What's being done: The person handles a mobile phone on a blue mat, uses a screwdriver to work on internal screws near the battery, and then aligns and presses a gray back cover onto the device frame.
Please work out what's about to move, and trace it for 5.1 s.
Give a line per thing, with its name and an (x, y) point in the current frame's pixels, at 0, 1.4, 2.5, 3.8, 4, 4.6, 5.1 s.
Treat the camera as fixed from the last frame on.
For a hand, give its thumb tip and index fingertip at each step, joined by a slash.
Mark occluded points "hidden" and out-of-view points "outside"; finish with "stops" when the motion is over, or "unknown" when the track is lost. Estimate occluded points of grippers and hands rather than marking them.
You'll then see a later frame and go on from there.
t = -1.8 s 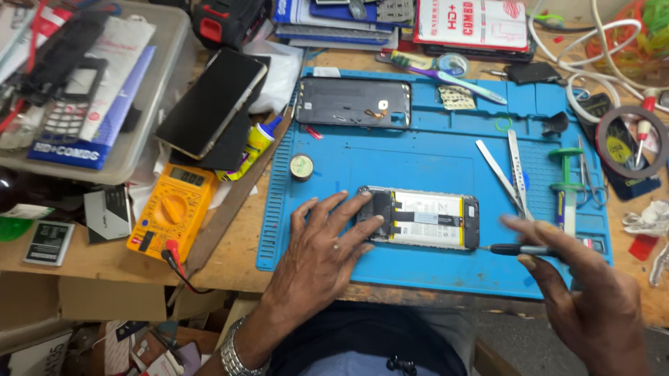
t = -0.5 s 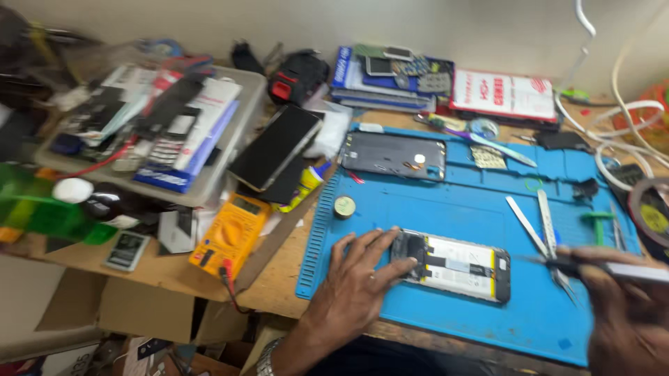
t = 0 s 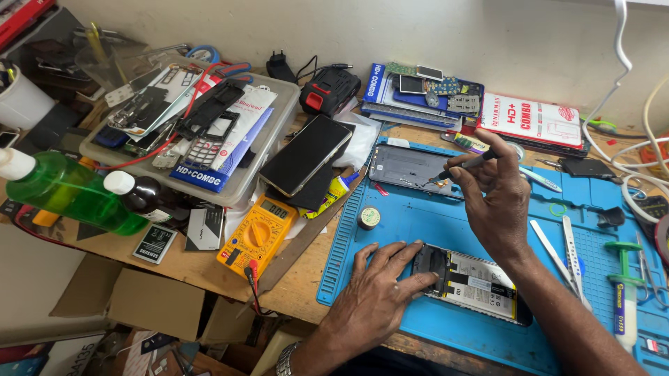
black and silver precision screwdriver: (466, 165) (605, 337) (605, 353) (602, 354) (606, 359) (604, 358) (600, 353)
left hand: (410, 293)/(434, 277) (414, 288)/(436, 271) (412, 291)/(434, 274) (503, 367)/(518, 325) (506, 365)/(521, 324) (435, 307)/(442, 279) (422, 294)/(428, 261)
right hand: (456, 169)/(480, 131) (593, 333)/(667, 331) (592, 349)/(664, 351) (592, 358)/(667, 360) (594, 356)/outside (589, 355)/(664, 358) (585, 351)/(659, 351)

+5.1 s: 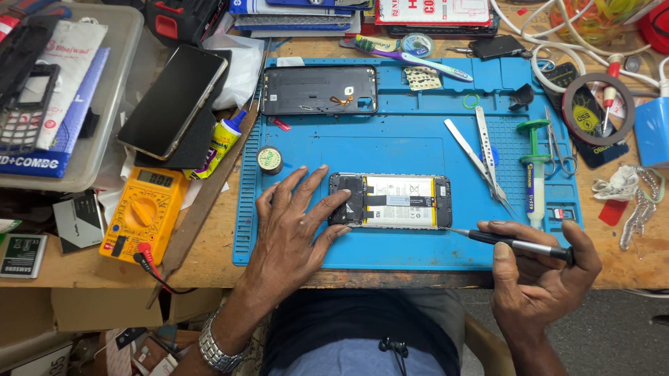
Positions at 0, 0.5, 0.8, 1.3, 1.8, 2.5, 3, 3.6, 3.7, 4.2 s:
black and silver precision screwdriver: (512, 242) (482, 226) (472, 222) (472, 227) (485, 220) (485, 222) (382, 75) (363, 76) (386, 72) (540, 169)
right hand: (500, 243)/(560, 228) (467, 240)/(493, 196) (464, 231)/(485, 186) (463, 228)/(488, 182) (469, 225)/(494, 186) (469, 236)/(497, 194) (375, 83)/(401, 25) (357, 81)/(372, 23) (374, 80)/(399, 21) (524, 159)/(586, 133)

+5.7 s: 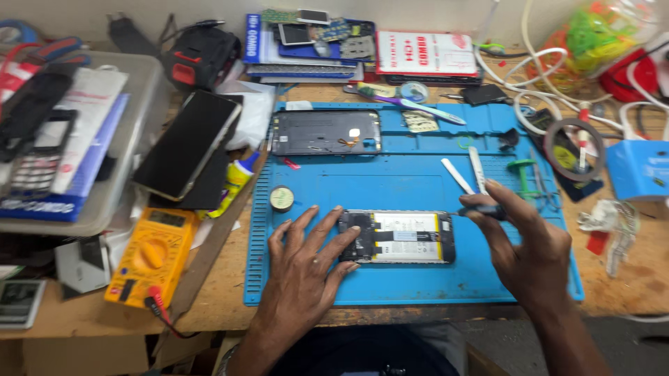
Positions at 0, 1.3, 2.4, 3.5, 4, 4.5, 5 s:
black and silver precision screwdriver: (485, 211) (482, 197) (355, 115) (520, 225) stops
right hand: (473, 214)/(499, 180) (467, 200)/(501, 165) (349, 121)/(363, 71) (513, 225)/(561, 208) (511, 225)/(558, 202) (511, 224)/(557, 203) (515, 226)/(563, 205)

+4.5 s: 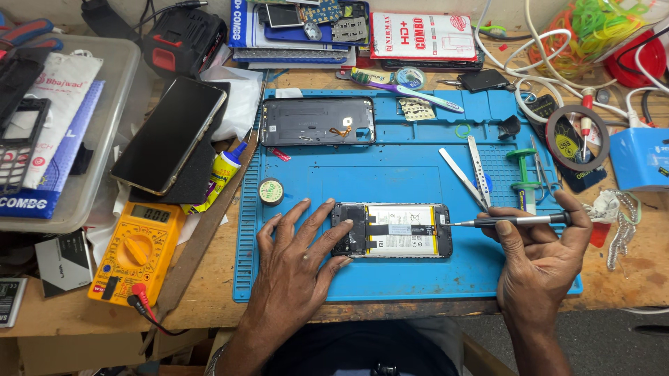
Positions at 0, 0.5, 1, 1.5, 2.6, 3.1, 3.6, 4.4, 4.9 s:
black and silver precision screwdriver: (510, 220) (514, 223) (480, 224) (475, 217) (476, 221) (479, 212) (332, 111) (421, 119) (527, 216)
left hand: (346, 265)/(347, 227) (348, 265)/(350, 229) (347, 265)/(348, 229) (346, 264)/(347, 227) (342, 271)/(345, 232) (340, 270)/(340, 232) (337, 270)/(338, 235) (337, 262)/(341, 226) (381, 271)/(384, 251)
right hand: (503, 221)/(551, 199) (508, 223)/(557, 202) (462, 231)/(493, 195) (469, 222)/(494, 184) (462, 231)/(488, 191) (470, 216)/(499, 177) (332, 117)/(344, 62) (415, 130)/(459, 82) (522, 215)/(581, 195)

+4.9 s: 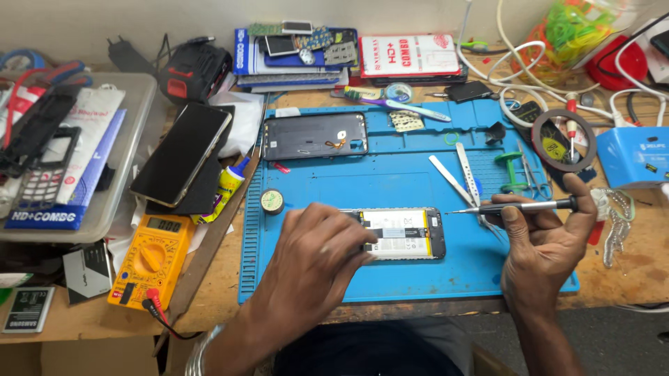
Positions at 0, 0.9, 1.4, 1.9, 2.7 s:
black and silver precision screwdriver: (512, 207) (522, 209) (487, 179) (476, 182) (496, 199)
opened smartphone with exposed battery: (389, 234) (396, 233) (406, 240) (394, 236) (391, 236)
left hand: (369, 259)/(370, 240) (430, 195)/(428, 200) (382, 212)/(394, 178) (338, 269)/(335, 232) (341, 272)/(336, 237)
right hand: (507, 207)/(560, 183) (512, 208)/(562, 181) (480, 185)/(522, 143) (470, 186)/(510, 146) (483, 199)/(525, 164)

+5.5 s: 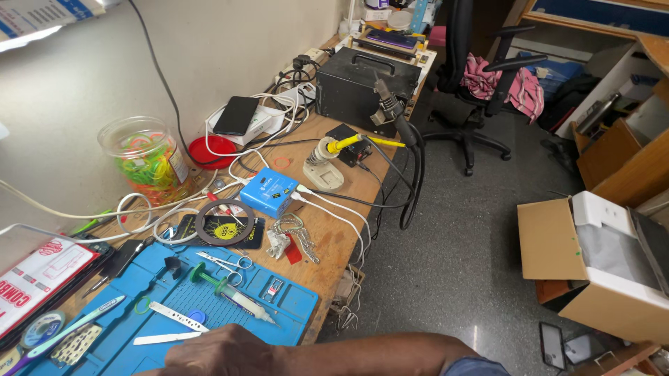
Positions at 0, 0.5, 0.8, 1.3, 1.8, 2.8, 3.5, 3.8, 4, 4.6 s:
black and silver precision screwdriver: hidden hidden hidden (111, 362) (147, 345) (212, 328) (215, 338) (222, 327) (236, 320) (242, 314)
right hand: outside outside outside (110, 368)/(92, 320) (142, 352)/(139, 302) (198, 334)/(211, 286) (205, 346)/(215, 297) (211, 332)/(227, 283) (222, 325)/(244, 275) (230, 319)/(250, 274)

